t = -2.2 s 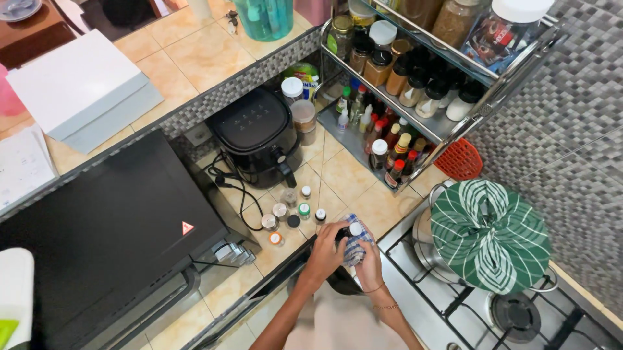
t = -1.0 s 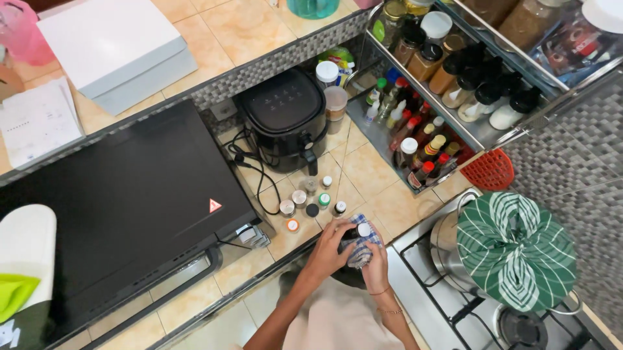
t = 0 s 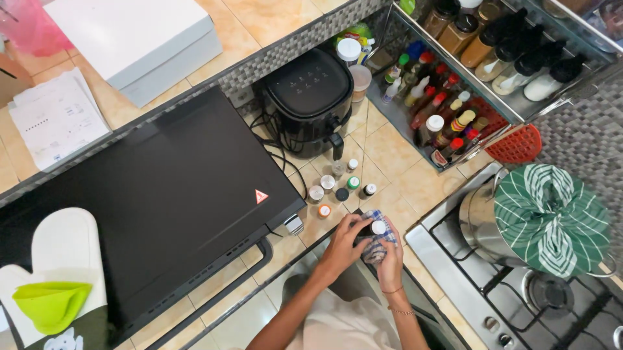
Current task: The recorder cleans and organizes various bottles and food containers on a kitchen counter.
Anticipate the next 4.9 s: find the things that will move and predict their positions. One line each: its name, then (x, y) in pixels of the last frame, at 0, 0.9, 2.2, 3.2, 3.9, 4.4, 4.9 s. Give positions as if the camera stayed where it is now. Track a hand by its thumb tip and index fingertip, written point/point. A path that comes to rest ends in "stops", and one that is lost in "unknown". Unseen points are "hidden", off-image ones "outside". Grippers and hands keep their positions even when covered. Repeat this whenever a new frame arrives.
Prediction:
blue and white checkered cloth: (379, 240) (403, 229) (402, 201) (390, 182) (431, 187) (436, 196) (444, 196)
small dark bottle with white cap: (371, 230) (418, 212) (408, 196) (374, 151) (370, 150) (377, 151) (368, 159)
left hand: (369, 241)/(370, 219) (399, 229)/(396, 210) (387, 212)/(380, 195) (355, 169)/(340, 158) (347, 166)/(336, 149) (360, 153)/(363, 150) (355, 158)/(357, 162)
right hand: (383, 240)/(385, 219) (408, 227)/(404, 207) (407, 211)/(400, 186) (410, 182)/(392, 172) (447, 190)/(436, 178) (454, 200)/(441, 188) (461, 201)/(449, 189)

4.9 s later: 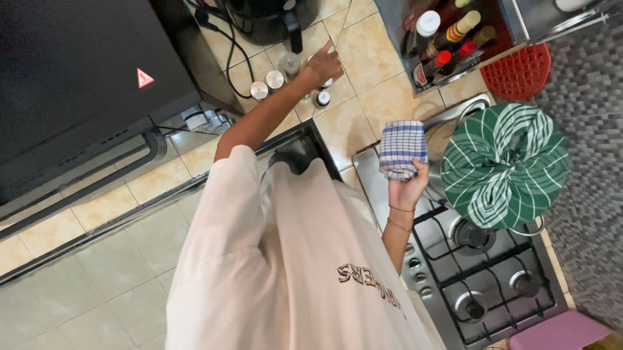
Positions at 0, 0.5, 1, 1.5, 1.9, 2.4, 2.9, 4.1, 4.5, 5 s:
blue and white checkered cloth: (402, 149) (401, 143) (393, 133) (385, 142) (394, 140) (398, 132) (406, 128) (423, 151) (396, 118) (349, 96)
small dark bottle with white cap: (326, 81) (336, 91) (336, 91) (336, 91) (336, 91) (336, 91) (336, 91) (336, 91) hidden hidden
white nozzle bottle with red and blue label: outside outside outside outside outside outside outside (412, 40) (393, 106) (332, 36)
left hand: (330, 74)/(331, 80) (327, 82)/(332, 85) outside outside outside outside outside (411, 36)/(409, 26) (386, 113)/(389, 94) (320, 28)/(330, 5)
right hand: (418, 159)/(413, 142) (417, 153)/(411, 137) (407, 141)/(402, 130) (400, 150)/(393, 139) (409, 148)/(402, 140) (411, 140)/(405, 131) (419, 137)/(414, 124) (437, 162)/(432, 145) (399, 126)/(404, 96) (373, 86)/(352, 66)

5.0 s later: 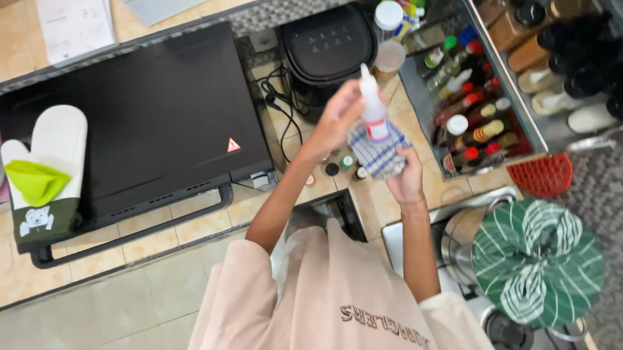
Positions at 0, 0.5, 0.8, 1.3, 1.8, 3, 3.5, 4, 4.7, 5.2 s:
blue and white checkered cloth: (380, 152) (366, 144) (369, 149) (392, 140) (386, 151) (375, 169) (376, 167) (388, 163) (396, 149) (397, 143)
white nozzle bottle with red and blue label: (373, 107) (353, 108) (363, 119) (377, 126) (375, 128) (357, 157) (359, 164) (371, 162) (356, 154) (360, 154)
left hand: (365, 101)/(373, 87) (342, 92)/(364, 86) (348, 106)/(368, 91) (376, 135)/(380, 104) (388, 141)/(381, 112) (366, 185)/(355, 141) (370, 180)/(354, 145) (372, 176)/(370, 152) (360, 167)/(350, 150) (362, 166)/(361, 152)
right hand: (400, 146)/(383, 130) (376, 148)/(371, 118) (372, 149)/(372, 119) (395, 144)/(396, 112) (391, 152)/(393, 121) (384, 170)/(378, 144) (379, 170)/(376, 147) (391, 171)/(396, 142) (401, 162)/(410, 131) (413, 153)/(407, 129)

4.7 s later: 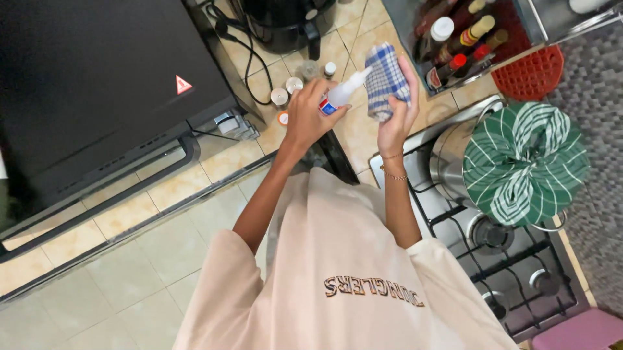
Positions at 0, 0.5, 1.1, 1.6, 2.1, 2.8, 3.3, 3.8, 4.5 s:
blue and white checkered cloth: (386, 82) (386, 75) (419, 99) (413, 118) (407, 120) (417, 120) (420, 125) (425, 136) (460, 87)
white nozzle bottle with red and blue label: (342, 93) (346, 93) (350, 122) (357, 123) (366, 118) (376, 117) stops
left hand: (347, 109)/(334, 90) (349, 107)/(346, 91) (351, 130)/(355, 113) (356, 128)/(360, 115) (366, 123)/(374, 106) (422, 56)/(432, 39) outside (436, 4)/(435, 4) (432, 39)/(425, 32)
right hand: (392, 98)/(401, 58) (405, 85)/(397, 56) (436, 109)/(437, 82) (430, 124)/(427, 101) (422, 127)/(420, 105) (433, 128)/(432, 107) (434, 133)/(431, 115) (439, 142)/(436, 125) (481, 92)/(482, 69)

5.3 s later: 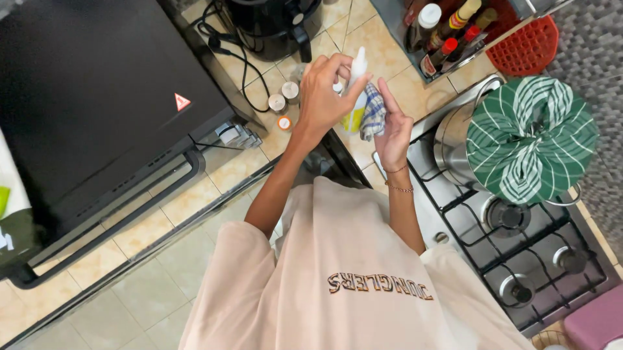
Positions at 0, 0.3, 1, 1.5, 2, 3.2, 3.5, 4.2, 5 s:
blue and white checkered cloth: (373, 111) (375, 114) (350, 140) (376, 116) (351, 139) (371, 113) (395, 89) (384, 86) (405, 99)
white nozzle bottle with yellow label: (355, 95) (359, 98) (367, 125) (364, 98) (361, 129) (364, 106) (392, 87) (372, 100) (362, 117)
left hand: (366, 79)/(354, 69) (369, 81)/(355, 71) (367, 101)/(383, 89) (372, 97)/(360, 84) (358, 113)/(370, 97) (348, 97)/(356, 72) (359, 117)/(357, 105) (353, 122)/(333, 102) (347, 135)/(333, 115)
right hand: (399, 109)/(380, 80) (378, 125)/(382, 89) (388, 127)/(353, 115) (366, 128)/(387, 94) (386, 122)/(359, 111) (365, 109)/(364, 92) (395, 91)/(395, 83) (395, 89)/(389, 82) (395, 103)/(411, 86)

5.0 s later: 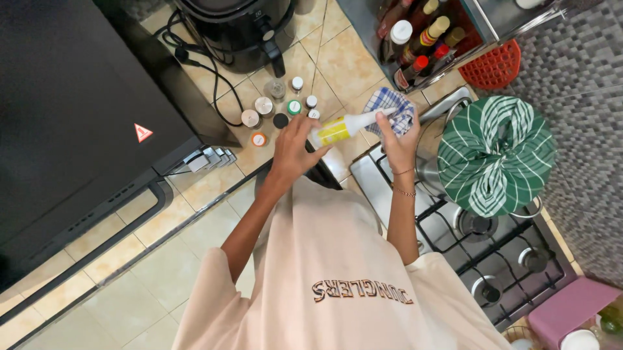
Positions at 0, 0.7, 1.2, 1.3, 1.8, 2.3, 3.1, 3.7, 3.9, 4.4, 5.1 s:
blue and white checkered cloth: (390, 110) (411, 92) (404, 91) (396, 88) (345, 100) (367, 101) (393, 123) (401, 139) (401, 130) (426, 78) (418, 82)
white nozzle bottle with yellow label: (348, 126) (366, 114) (361, 99) (357, 97) (331, 111) (341, 110) stops
dark glass bottle with green cap: hidden hidden hidden hidden hidden hidden outside outside outside (371, 15) (361, 13)
left hand: (331, 147)/(317, 128) (334, 112)/(344, 134) (340, 122)/(329, 98) (337, 119)/(327, 91) (300, 108)/(286, 82) (323, 107)/(321, 92) outside outside outside outside outside
right hand: (380, 114)/(396, 96) (395, 93)/(413, 71) (387, 89)/(405, 71) (378, 88)/(397, 72) (333, 103)/(340, 85) (359, 98)/(368, 87) (402, 123)/(395, 116) (408, 140)/(403, 131) (410, 134)/(405, 126) (457, 80)/(436, 59) (452, 83)/(429, 65)

